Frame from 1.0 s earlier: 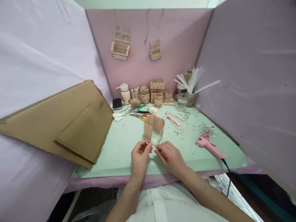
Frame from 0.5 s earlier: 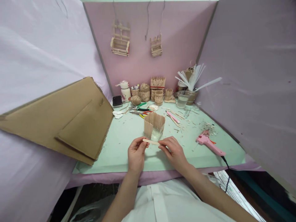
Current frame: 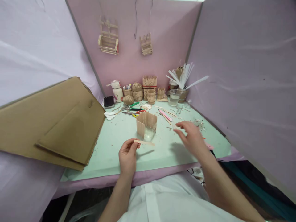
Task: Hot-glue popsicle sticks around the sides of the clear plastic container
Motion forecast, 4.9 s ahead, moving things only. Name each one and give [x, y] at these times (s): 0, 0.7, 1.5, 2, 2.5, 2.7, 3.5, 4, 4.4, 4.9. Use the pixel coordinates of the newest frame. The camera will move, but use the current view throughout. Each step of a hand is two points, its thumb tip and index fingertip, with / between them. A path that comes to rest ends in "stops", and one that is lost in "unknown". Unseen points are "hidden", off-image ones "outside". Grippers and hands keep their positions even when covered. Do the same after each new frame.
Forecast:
pink hot glue gun: [208, 146] [194, 133] [167, 142] [166, 143] [165, 143] [165, 143] [169, 140] [170, 140] [171, 138] [171, 138]
right hand: [175, 130]/[175, 128] [191, 134]/[195, 137] [168, 144]/[162, 153] [167, 143]/[163, 155] [167, 143]/[164, 155] [166, 143]/[165, 155] [170, 139]/[170, 152] [170, 140]/[171, 151] [172, 139]/[173, 151] [171, 139]/[174, 150]

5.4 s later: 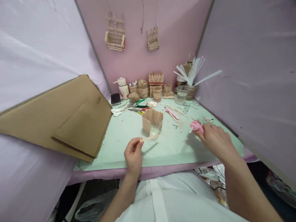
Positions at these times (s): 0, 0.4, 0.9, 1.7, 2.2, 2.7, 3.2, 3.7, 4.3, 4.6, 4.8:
pink hot glue gun: [199, 129] [204, 131] [206, 136] stops
wooden popsicle stick: [149, 138] [146, 137] [146, 131] [150, 130] [150, 128] [150, 130] [149, 128] [150, 129] stops
left hand: [142, 140]/[141, 140] [141, 139]/[141, 138] [145, 131]/[146, 131] [150, 129]/[151, 128] [151, 129]/[151, 125] [144, 125]/[152, 118] [147, 128]/[152, 123] [150, 127]/[152, 126] stops
right hand: [196, 129]/[201, 132] [198, 129]/[207, 128] [182, 128]/[184, 125] [163, 131]/[164, 129] [152, 125]/[153, 128] [153, 126]/[152, 126] [152, 126]/[151, 125] stops

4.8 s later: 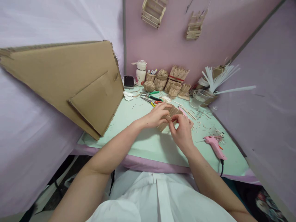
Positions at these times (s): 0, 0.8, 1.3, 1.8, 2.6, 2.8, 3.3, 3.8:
clear plastic container lined with popsicle sticks: [169, 120] [169, 118] [168, 112] [168, 112] [167, 114] stops
left hand: [167, 121]/[169, 121] [166, 128]/[166, 105] [170, 119]/[163, 102] [170, 122]/[161, 103] [166, 126]/[163, 105] stops
right hand: [169, 119]/[171, 120] [165, 126]/[181, 111] [167, 120]/[177, 106] [169, 121]/[184, 103] [172, 122]/[173, 109] [172, 124]/[172, 112] stops

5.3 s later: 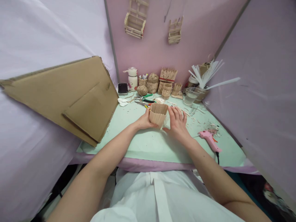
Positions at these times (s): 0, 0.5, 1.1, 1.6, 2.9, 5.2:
small white wipe: [123, 103] [123, 103] [123, 103] [126, 101] [192, 84] [190, 87]
left hand: [159, 127]/[154, 107] [159, 128]/[154, 107] [140, 113]/[139, 107] [133, 91]/[131, 90] [159, 84]/[156, 86] [156, 85]/[153, 86]
right hand: [165, 126]/[168, 107] [164, 125]/[163, 113] [167, 122]/[176, 108] [182, 115]/[182, 111] [188, 89]/[189, 88] [191, 81]/[191, 83]

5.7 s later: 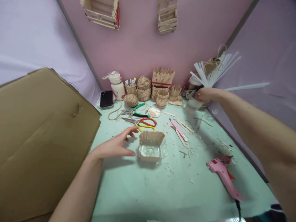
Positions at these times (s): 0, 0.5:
small white wipe: [185, 114] [162, 156]
left hand: [135, 152]/[140, 128] [148, 165]/[147, 138]
right hand: [199, 84]/[195, 88] [163, 148]/[156, 157]

